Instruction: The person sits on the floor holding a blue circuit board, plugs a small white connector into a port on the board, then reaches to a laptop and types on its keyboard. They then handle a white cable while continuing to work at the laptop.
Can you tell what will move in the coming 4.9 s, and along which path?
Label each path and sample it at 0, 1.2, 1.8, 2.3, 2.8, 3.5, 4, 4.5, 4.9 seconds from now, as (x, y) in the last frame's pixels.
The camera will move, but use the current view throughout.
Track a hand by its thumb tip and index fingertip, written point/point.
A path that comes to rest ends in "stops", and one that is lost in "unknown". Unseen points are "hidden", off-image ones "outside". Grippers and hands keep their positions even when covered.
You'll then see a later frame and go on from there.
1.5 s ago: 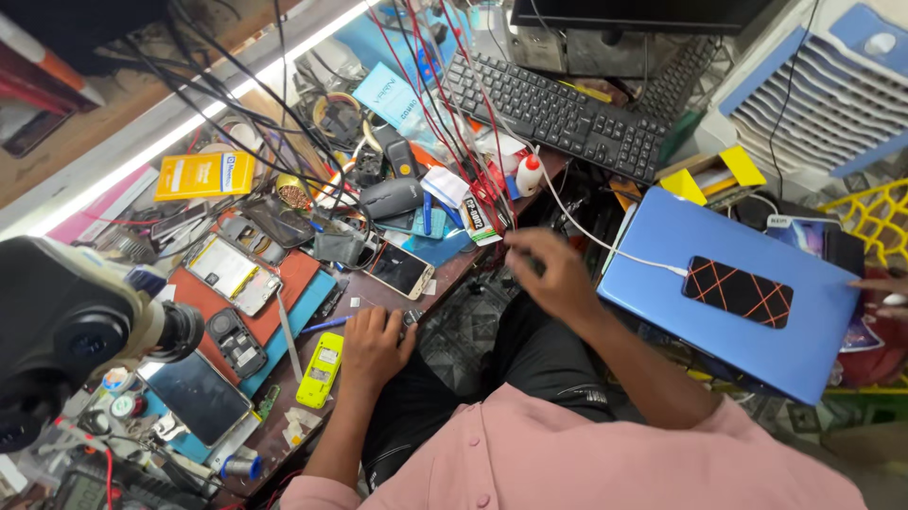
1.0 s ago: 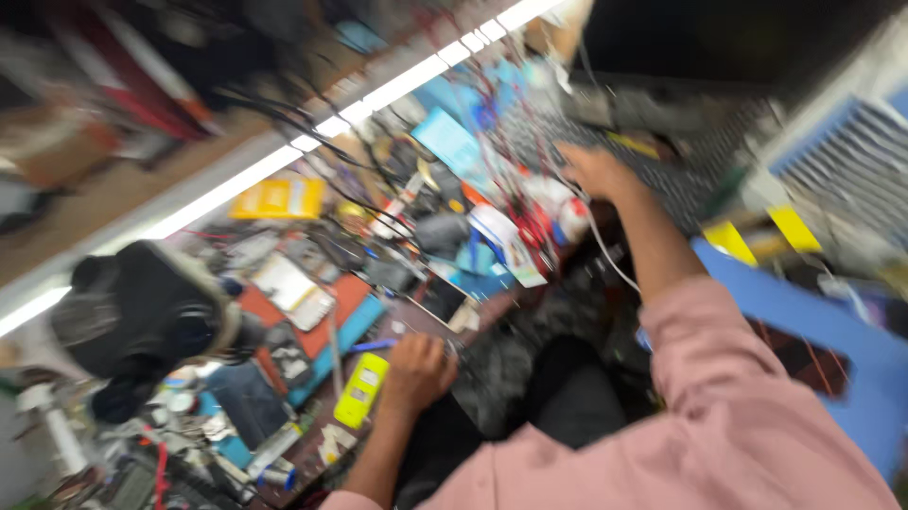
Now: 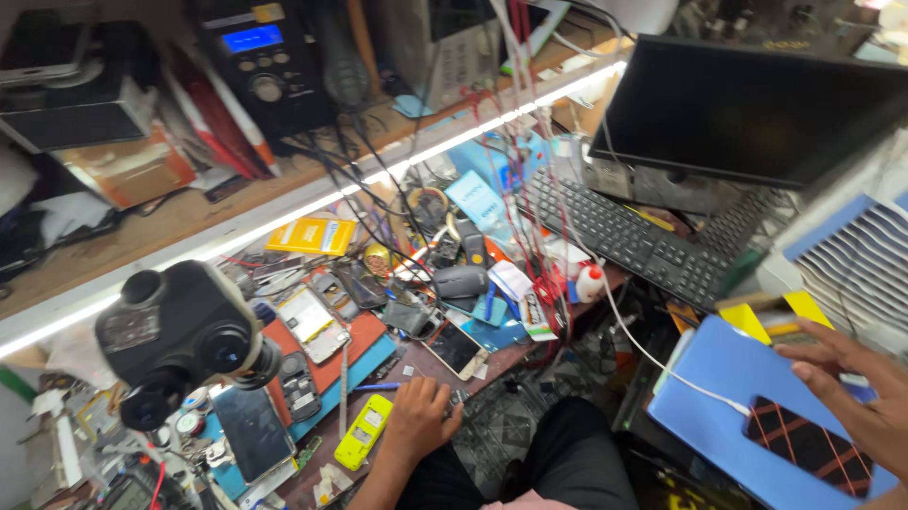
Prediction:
left hand: (460, 406)/(444, 396) (498, 459)/(486, 426) (473, 451)/(444, 406) (458, 425)/(439, 416) (447, 440)/(432, 436) outside/(416, 483) outside outside outside
right hand: (795, 366)/(798, 317) outside/(523, 490) (532, 470)/(540, 425) (536, 421)/(547, 384) (545, 400)/(551, 398) (563, 501)/(576, 499) outside outside outside

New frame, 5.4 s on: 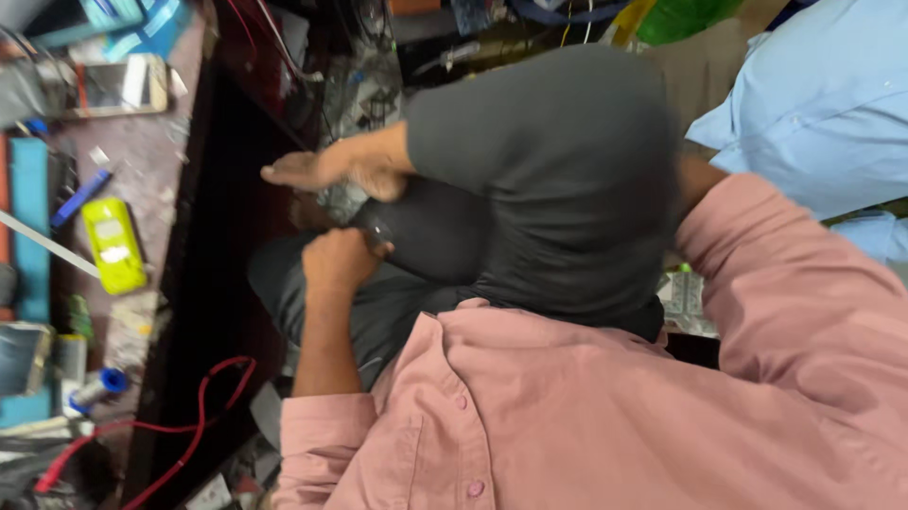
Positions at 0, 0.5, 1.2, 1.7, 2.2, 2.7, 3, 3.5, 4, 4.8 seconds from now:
blue circuit board: hidden hidden hidden (472, 58) (474, 63) (483, 83) (473, 103) (445, 113) (451, 118) (434, 115)
left hand: (391, 247)/(362, 249) (422, 215)/(416, 192) (396, 185)/(354, 167) (350, 173)/(345, 173) (359, 172)/(351, 177) (352, 170)/(344, 173) (440, 135)/(411, 105) (444, 128)/(439, 119) (439, 132)/(432, 118) (427, 136)/(417, 126)
right hand: (525, 128)/(524, 114) (504, 140)/(495, 123) (499, 157)/(482, 140) (500, 21)/(493, 58) (509, 16)/(500, 52) (497, 87)/(493, 105) (485, 124)/(478, 138) (476, 134)/(464, 130) (474, 139)/(472, 141) (489, 142)/(488, 145)

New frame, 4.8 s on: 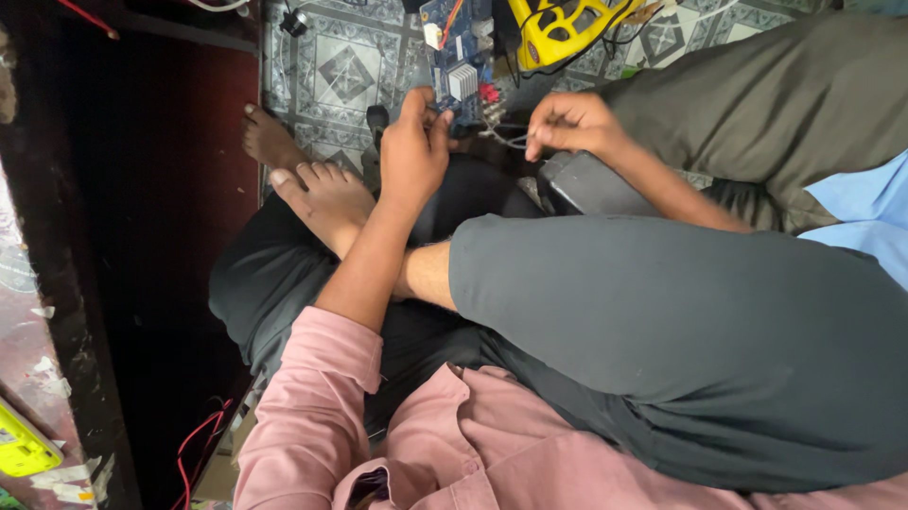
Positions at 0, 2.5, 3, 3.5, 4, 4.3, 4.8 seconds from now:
blue circuit board: (463, 64) (306, 136) (422, 348) (423, 447) (300, 390) (273, 415) (323, 364)
short coloured wire with white connector: (448, 21) outside (259, 279) (374, 342) (460, 389) (402, 399) (424, 440)
left hand: (449, 108)/(436, 89) (301, 247)/(274, 210) (412, 421)/(411, 381) (418, 427)/(415, 407) outside/(279, 390) (254, 507)/(265, 381) (314, 433)/(308, 355)

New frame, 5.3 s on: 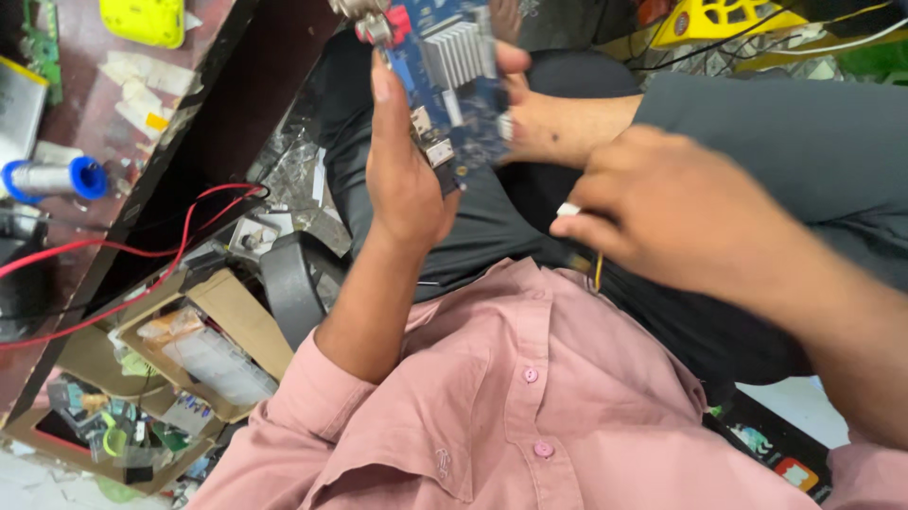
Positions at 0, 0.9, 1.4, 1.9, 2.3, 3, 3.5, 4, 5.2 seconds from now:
blue circuit board: (443, 78) (447, 72) (494, 89) (510, 81) (507, 87) (503, 94) (486, 91) (562, 89) (600, 109)
short coloured wire with white connector: (579, 229) (612, 206) hidden hidden hidden hidden hidden hidden (628, 191)
left hand: (389, 78)/(465, 45) (333, 106)/(463, 57) (413, 103)/(495, 41) (451, 105)/(487, 29) (446, 103)/(488, 41) (431, 109)/(495, 59) (406, 122)/(477, 60) (446, 119)/(562, 62) (516, 145)/(609, 91)
right hand: (561, 229)/(585, 212) (620, 225)/(636, 188) (606, 292)/(611, 278) (600, 288)/(609, 281) (615, 295)/(620, 284) (616, 295)/(625, 285) (617, 293)/(628, 283) (622, 299)/(591, 263) (628, 211)/(631, 176)

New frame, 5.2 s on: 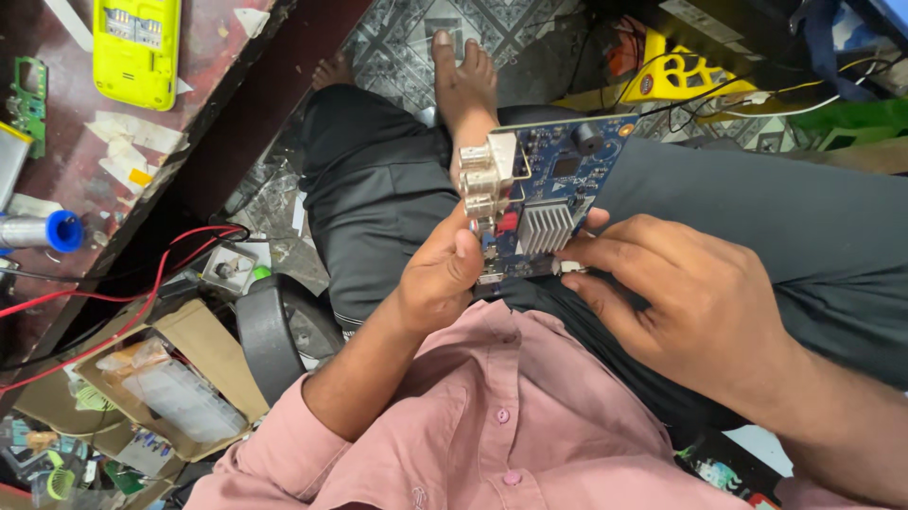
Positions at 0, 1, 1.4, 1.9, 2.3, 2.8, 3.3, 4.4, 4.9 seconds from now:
blue circuit board: (542, 198) (533, 199) (544, 209) (546, 210) (550, 214) (545, 220) (533, 203) (518, 196) (518, 193)
short coloured wire with white connector: (570, 266) (644, 312) (640, 310) (632, 315) (650, 301) (629, 291) (662, 284) (687, 286) (668, 284)
left hand: (465, 233)/(554, 177) (424, 254)/(539, 178) (425, 278)/(546, 176) (416, 276)/(543, 175) (433, 298)/(536, 185) (456, 314)/(525, 197) (476, 253)/(514, 177) (403, 210)/(526, 171) (399, 215)/(518, 172)
right hand: (571, 283)/(573, 254) (583, 283)/(640, 304) (583, 284)/(641, 305) (562, 305)/(636, 313) (586, 273)/(611, 266) (583, 257)/(607, 259) (624, 247)/(644, 242) (614, 257)/(652, 251) (592, 263)/(617, 240)

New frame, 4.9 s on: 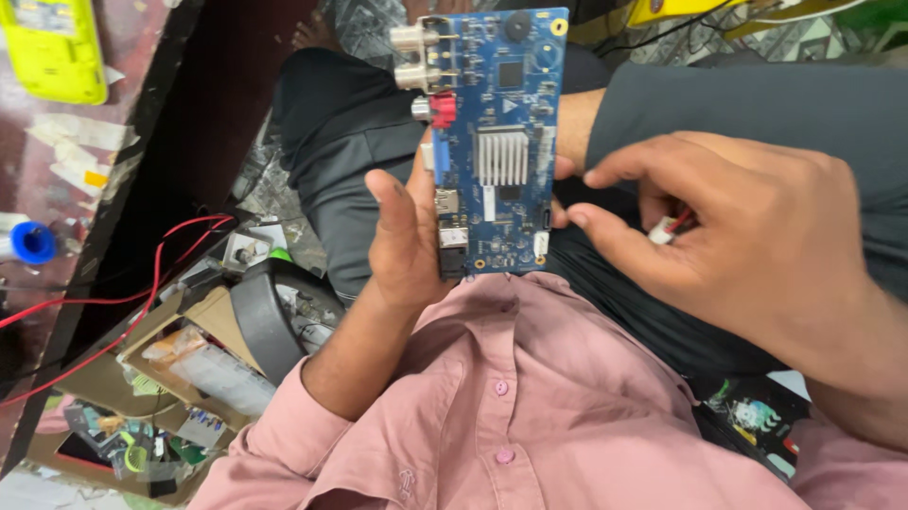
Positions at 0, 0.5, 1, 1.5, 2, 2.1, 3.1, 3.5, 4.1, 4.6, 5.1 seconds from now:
blue circuit board: (494, 142) (489, 143) (498, 139) (500, 135) (463, 168) (463, 165) (502, 133) (516, 123) (520, 146) (518, 143) (511, 142)
short coloured wire with white connector: (668, 227) (624, 236) (654, 215) (647, 220) (688, 250) (680, 243) (691, 195) (719, 184) (727, 168) (720, 172) (712, 184)
left hand: (360, 181)/(497, 118) (366, 187)/(480, 111) (376, 204)/(476, 90) (480, 185)/(478, 86) (509, 234)/(436, 83) (509, 222)/(443, 98) (478, 202)/(433, 101) (500, 173)/(440, 100) (528, 207)/(512, 159) (521, 202)/(511, 152) (492, 199)/(423, 89)
right hand: (582, 212)/(608, 183) (579, 259)/(590, 188) (569, 219)/(603, 179) (569, 221)/(589, 179) (595, 211)/(602, 193) (591, 221)/(603, 194) (605, 172)/(620, 123) (634, 139)/(640, 99) (645, 119)/(643, 67) (639, 128)/(636, 72) (612, 163)/(618, 114)

